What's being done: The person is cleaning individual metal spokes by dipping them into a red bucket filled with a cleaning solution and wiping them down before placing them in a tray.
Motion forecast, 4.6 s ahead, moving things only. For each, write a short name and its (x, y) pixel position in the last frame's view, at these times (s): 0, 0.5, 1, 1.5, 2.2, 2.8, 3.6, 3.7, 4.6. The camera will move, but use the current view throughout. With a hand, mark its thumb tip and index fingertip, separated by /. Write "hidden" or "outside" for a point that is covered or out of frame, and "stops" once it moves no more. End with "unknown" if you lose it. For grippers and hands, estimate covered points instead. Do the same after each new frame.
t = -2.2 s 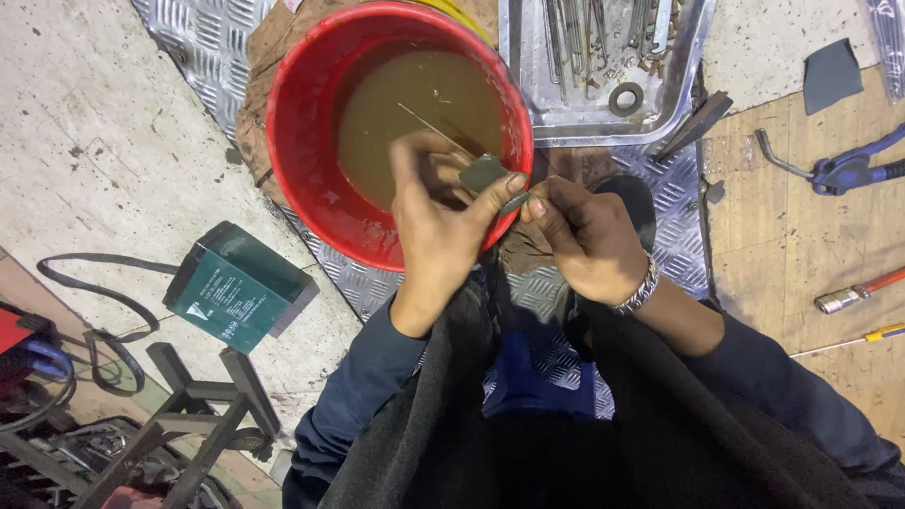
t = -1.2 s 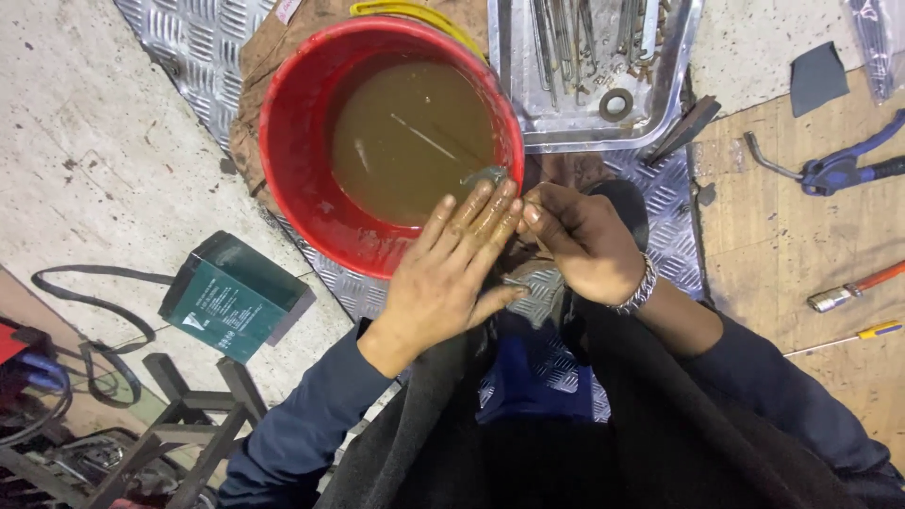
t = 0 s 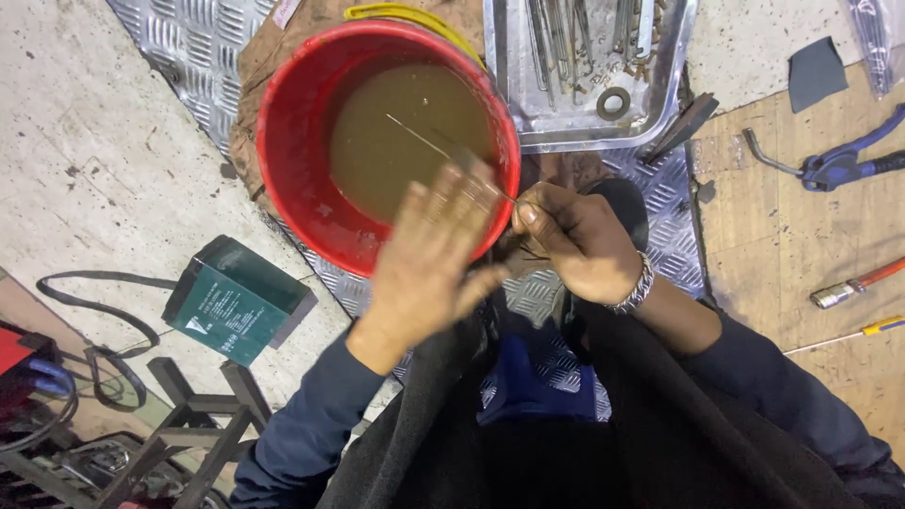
left hand: (515, 276)/(493, 192) (469, 225)/(431, 144) (517, 266)/(503, 188) (510, 261)/(500, 184) (524, 274)/(515, 195) (511, 258)/(482, 170) (526, 286)/(511, 200) (501, 257)/(487, 175) (510, 250)/(487, 164)
right hand: (526, 211)/(518, 230) (525, 211)/(522, 233) (526, 210)/(523, 232) (525, 212)/(519, 234) (528, 212)/(523, 232) (523, 225)/(520, 212) (525, 221)/(522, 216) (521, 217)/(523, 218) (526, 206)/(531, 244)

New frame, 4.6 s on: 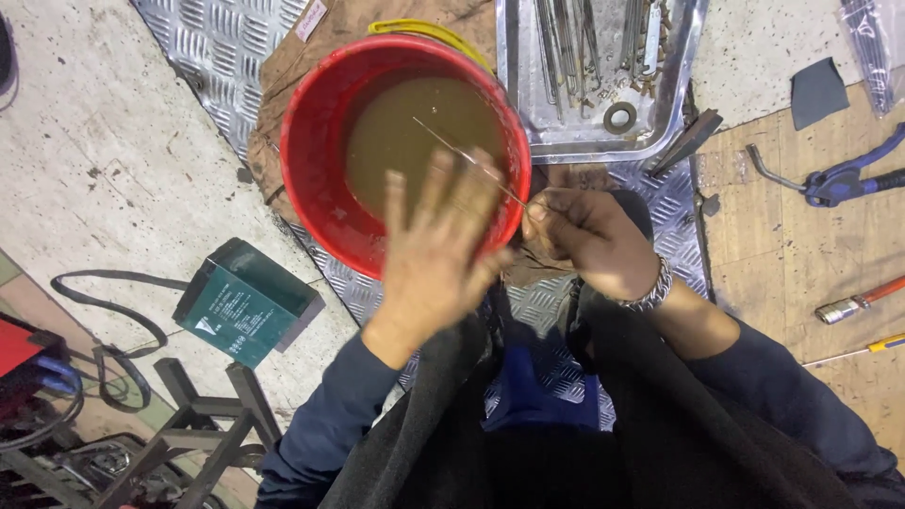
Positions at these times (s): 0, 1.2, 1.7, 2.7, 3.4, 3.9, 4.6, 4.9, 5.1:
thin metal spoke: (475, 164) hidden (487, 200) (458, 193) stops
small folded piece of gray sandpaper: hidden hidden hidden (409, 184) (480, 205) (486, 218) (454, 193) (481, 216) (437, 186)
left hand: (518, 255)/(497, 171) (504, 217)/(504, 177) (469, 229)/(487, 188) (408, 189)/(402, 175) (474, 225)/(474, 206) (498, 205)/(475, 194) (469, 171)/(459, 179) (497, 197)/(481, 202) (444, 161)/(438, 177)
right hand: (534, 212)/(539, 249) (517, 195)/(523, 189) (537, 191)/(530, 218) (525, 240)/(530, 259) (520, 237)/(516, 245) (515, 236)/(513, 242) (520, 227)/(511, 249) (526, 230)/(514, 248) (525, 232)/(521, 244)

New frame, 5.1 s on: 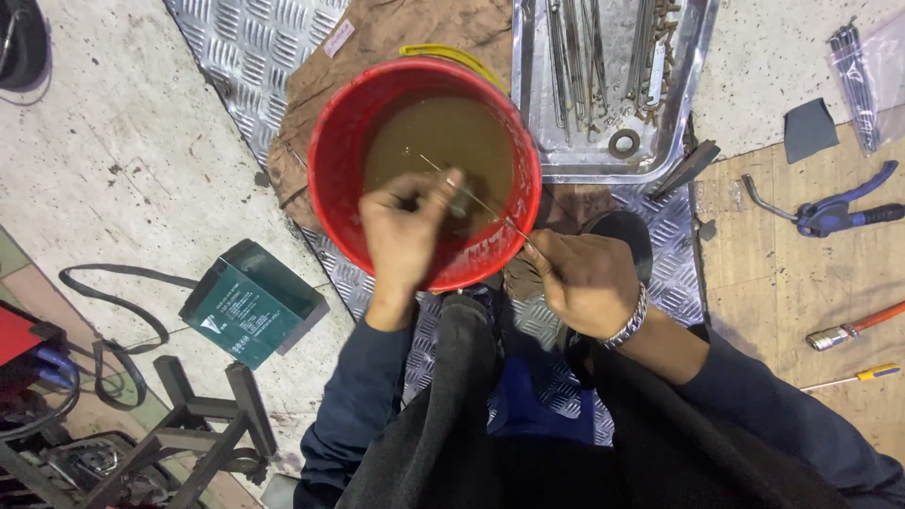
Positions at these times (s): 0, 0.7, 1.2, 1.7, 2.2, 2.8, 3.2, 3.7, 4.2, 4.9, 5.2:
small folded piece of gray sandpaper: (455, 198) (454, 187) (489, 214) (478, 195) (477, 185) (507, 220) (491, 212) (488, 212) (502, 226) stops
left hand: (463, 174)/(456, 190) (461, 167)/(456, 180) (493, 209)/(479, 193) (479, 183)/(466, 180) (474, 164)/(470, 172) (516, 211)/(499, 216) (497, 199)/(483, 208) (495, 197)/(478, 211) (525, 223)/(502, 230) (521, 209)/(504, 218) (527, 218)/(508, 218)
right hand: (535, 244)/(531, 255) (529, 233)/(543, 273) (526, 235)/(534, 270) (529, 237)/(535, 270) (529, 234)/(531, 266) (536, 239)/(532, 261) stops

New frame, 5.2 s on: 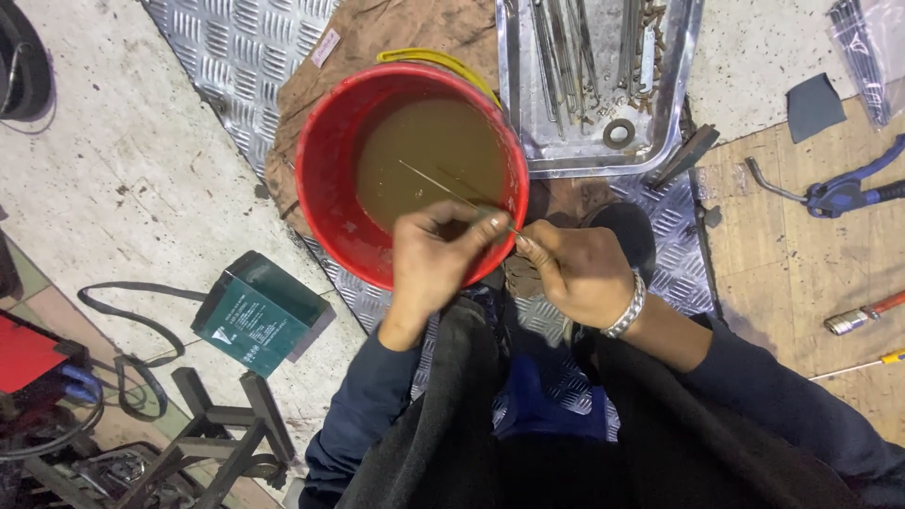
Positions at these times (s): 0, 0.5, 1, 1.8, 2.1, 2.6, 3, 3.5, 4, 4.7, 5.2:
small folded piece of gray sandpaper: (493, 226) (466, 202) (423, 168) (445, 183) (469, 196) (458, 190) (460, 200) (489, 220) (478, 210) (478, 215) (449, 199)
left hand: (515, 217)/(497, 218) (478, 188)/(463, 193) (432, 155)/(426, 166) (455, 170)/(446, 181) (486, 184)/(473, 188) (474, 182)/(453, 186) (476, 192)/(456, 197) (507, 219)/(489, 224) (488, 203)/(474, 207) (495, 209)/(477, 210) (466, 183)/(454, 192)

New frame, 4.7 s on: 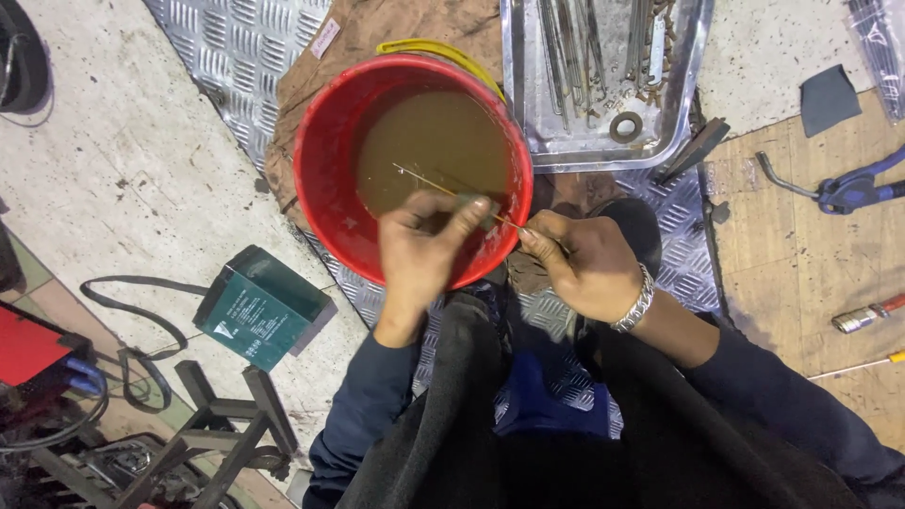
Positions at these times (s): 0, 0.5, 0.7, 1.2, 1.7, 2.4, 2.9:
small folded piece of gray sandpaper: (478, 211) (447, 195) (460, 204) (443, 185) (449, 185) (463, 197) (462, 201)
left hand: (495, 204)/(477, 206) (464, 178)/(452, 188) (478, 190)/(468, 202) (459, 169)/(451, 180) (457, 171)/(450, 181) (479, 189)/(463, 196) (482, 191)/(464, 201)

